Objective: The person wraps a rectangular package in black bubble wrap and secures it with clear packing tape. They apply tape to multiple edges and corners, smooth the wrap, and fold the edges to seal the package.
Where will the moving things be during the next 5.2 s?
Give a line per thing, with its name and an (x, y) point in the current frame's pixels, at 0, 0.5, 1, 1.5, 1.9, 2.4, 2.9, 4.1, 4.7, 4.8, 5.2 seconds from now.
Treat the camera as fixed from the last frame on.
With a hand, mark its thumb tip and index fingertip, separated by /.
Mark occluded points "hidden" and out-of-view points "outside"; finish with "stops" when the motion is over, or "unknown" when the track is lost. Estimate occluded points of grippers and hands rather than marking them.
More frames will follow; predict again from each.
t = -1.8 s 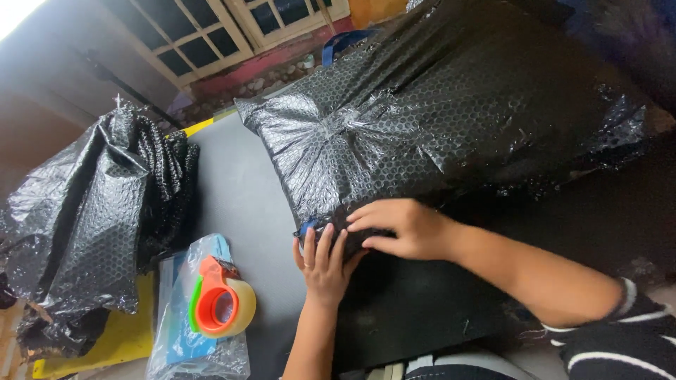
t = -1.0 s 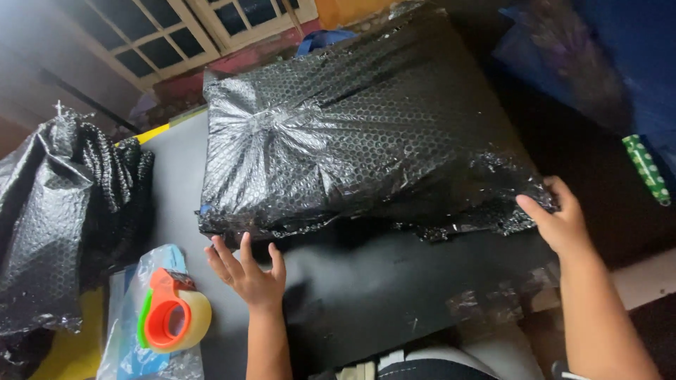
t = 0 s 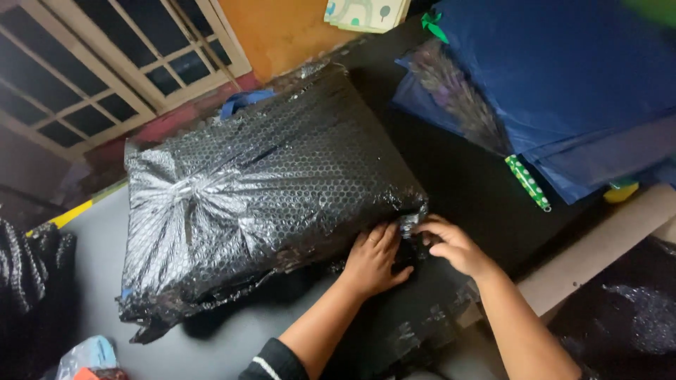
left hand: (409, 269)/(399, 235) (398, 260)/(399, 225) (396, 254)/(391, 222) (378, 245)/(385, 226) (402, 265)/(406, 256) (398, 270)/(380, 228) (365, 252)/(371, 227) (392, 222)/(391, 208) (392, 220)/(384, 218) (387, 224)/(384, 217) (405, 268)/(402, 232)
right hand: (427, 248)/(416, 235) (411, 256)/(402, 228) (407, 226)/(412, 230) (402, 212)/(403, 212) (396, 207)/(420, 214) (402, 207)/(419, 202) (422, 205)/(445, 179) (407, 202)/(408, 208) (410, 202)/(412, 206) (409, 202)/(413, 204) (409, 201)/(420, 173)

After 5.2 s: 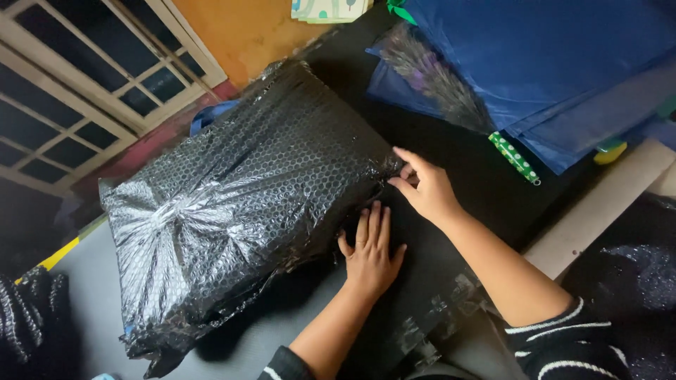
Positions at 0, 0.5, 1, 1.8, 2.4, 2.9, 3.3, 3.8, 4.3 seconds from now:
package wrapped in black bubble wrap: (245, 205) (245, 196) (251, 195) (248, 202) (248, 199) (247, 203) (247, 201) (248, 195) (254, 194)
strip of clear tape: hidden hidden hidden (500, 217) (381, 220) (365, 196) (356, 175) (356, 179) (355, 185)
left hand: (401, 246)/(390, 211) (392, 238)/(363, 204) (362, 225)/(362, 204) (362, 225)/(362, 204) (359, 227)/(364, 205) (358, 225)/(361, 203) (362, 231)/(361, 206) (362, 237)/(365, 215) (406, 277)/(407, 270)
right hand: (392, 179)/(397, 149) (389, 179)/(393, 168) (397, 187)/(391, 164) (512, 221)/(510, 219) (384, 212)/(391, 212) (363, 191)/(369, 189) (362, 191)/(360, 184) (360, 203)/(339, 166) (357, 202)/(345, 175)

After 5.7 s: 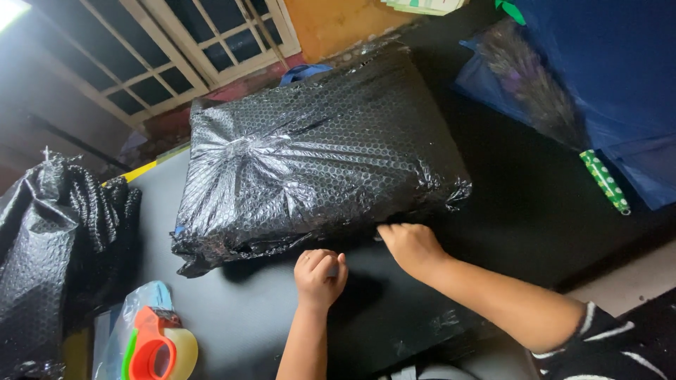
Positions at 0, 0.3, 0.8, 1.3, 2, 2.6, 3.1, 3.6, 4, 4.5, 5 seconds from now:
package wrapped in black bubble wrap: (320, 158) (318, 161) (290, 178) (278, 214) (267, 217) (276, 208) (287, 225) (284, 230) (287, 221) (284, 233) (292, 229)
left hand: (340, 254)/(335, 271) (334, 254)/(333, 268) (319, 292)/(290, 267) outside/(266, 328) (297, 331)/(244, 294) (231, 309)/(173, 289) (224, 325)/(160, 305) (315, 338)/(296, 324) (309, 314)/(311, 307) (226, 301)/(228, 295) (318, 321)/(317, 324)
right hand: (389, 238)/(387, 237) (443, 165)/(446, 146) (357, 284)/(389, 219) (379, 160)/(403, 145) outside/(280, 371) (404, 173)/(413, 143) (444, 230)/(453, 197) (421, 285)/(420, 278) (380, 373)/(349, 343) (338, 223)/(338, 220) (352, 217)/(352, 190)

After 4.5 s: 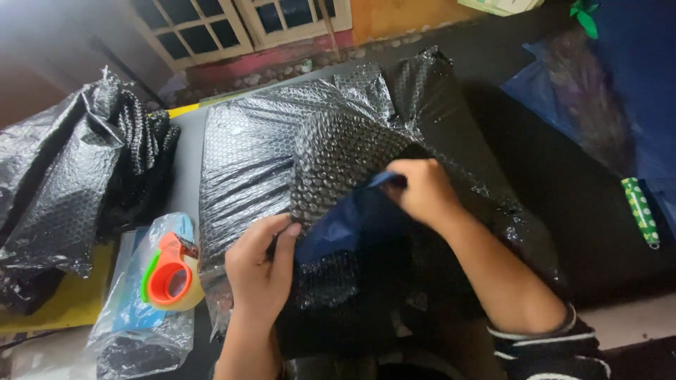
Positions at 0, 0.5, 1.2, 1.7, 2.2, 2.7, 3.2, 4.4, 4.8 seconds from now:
package wrapped in black bubble wrap: (343, 185) (346, 185) (346, 188) (348, 186) (347, 182) (348, 180) (344, 178) (349, 167) (353, 165)
left hand: (294, 230)/(295, 226) (357, 274)/(356, 276) (375, 259)/(359, 250) (363, 257)/(366, 252) (381, 277)/(395, 275) (380, 268)/(403, 257) (379, 272)/(379, 255) (372, 267)/(366, 245) (352, 269)/(355, 258)
right hand: (389, 189)/(390, 185) (404, 185)/(408, 160) (442, 227)/(430, 224) (423, 257)/(413, 250) (434, 258)/(432, 245) (416, 235)/(405, 237) (445, 247)/(436, 243) (382, 257)/(386, 260) (377, 220)/(374, 221)

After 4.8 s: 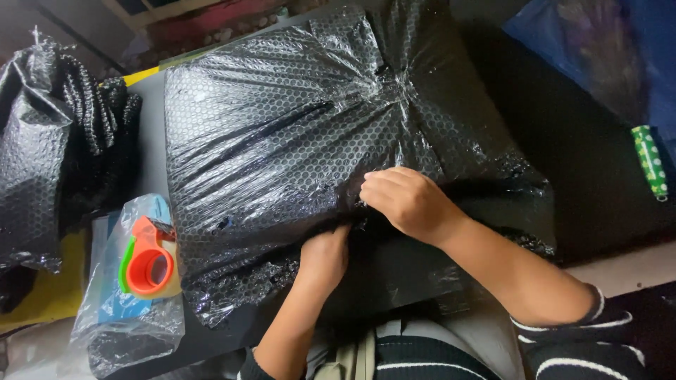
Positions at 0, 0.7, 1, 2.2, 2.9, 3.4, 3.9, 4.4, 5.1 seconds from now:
package wrapped in black bubble wrap: (336, 129) (337, 129) (337, 127) (329, 124) (326, 124) (322, 132) (320, 134) (326, 139) (324, 132)
strip of clear tape: hidden hidden hidden hidden (518, 289) (523, 283) (356, 258) (340, 220) (345, 206)
left hand: (343, 242)/(346, 230) (295, 235)/(307, 222) (311, 217)/(316, 212) (352, 203)/(332, 199) (347, 200)/(337, 199) (346, 200)/(335, 200) (347, 203)/(333, 198) (345, 200)/(335, 193) (346, 229)/(340, 209)
right hand: (366, 192)/(363, 193) (362, 184)/(361, 185) (352, 191)/(359, 191) (359, 194)/(361, 184) (562, 293)/(566, 289) (525, 294)/(526, 296) (356, 259)/(370, 268) (346, 209)/(357, 229) (349, 202)/(350, 209)

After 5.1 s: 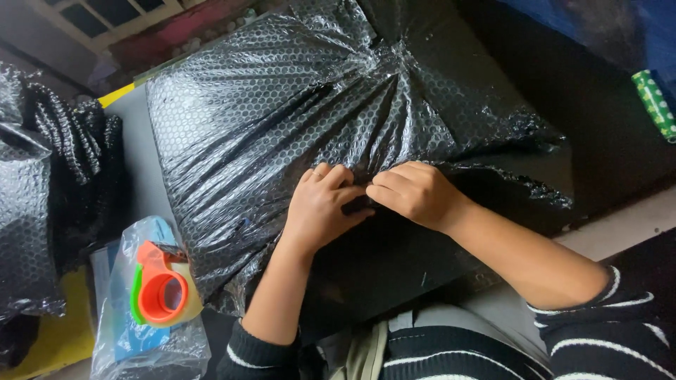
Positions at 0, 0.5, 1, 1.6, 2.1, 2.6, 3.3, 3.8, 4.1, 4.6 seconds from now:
package wrapped in black bubble wrap: (333, 114) (330, 112) (332, 108) (333, 107) (342, 107) (347, 119) (368, 87) (395, 83) (388, 82) (360, 92)
strip of clear tape: (368, 188) (367, 166) (371, 172) (367, 166) hidden hidden hidden hidden hidden hidden
left hand: (370, 213)/(361, 194) (366, 185)/(355, 192) (366, 181)/(355, 189) (360, 177)/(343, 170) (243, 247)/(217, 229) (248, 261)/(210, 230) (362, 288)/(357, 289) (319, 279)/(338, 262) (298, 266)/(304, 252) (277, 290)/(305, 272)
right hand: (372, 183)/(373, 191) (375, 170)/(368, 157) (378, 190)/(368, 186) (369, 185)/(368, 179) (444, 167)/(431, 167) (395, 197)/(388, 177) (442, 193)/(427, 188) (407, 224)/(398, 202) (403, 233)/(397, 217) (350, 253)/(337, 253)

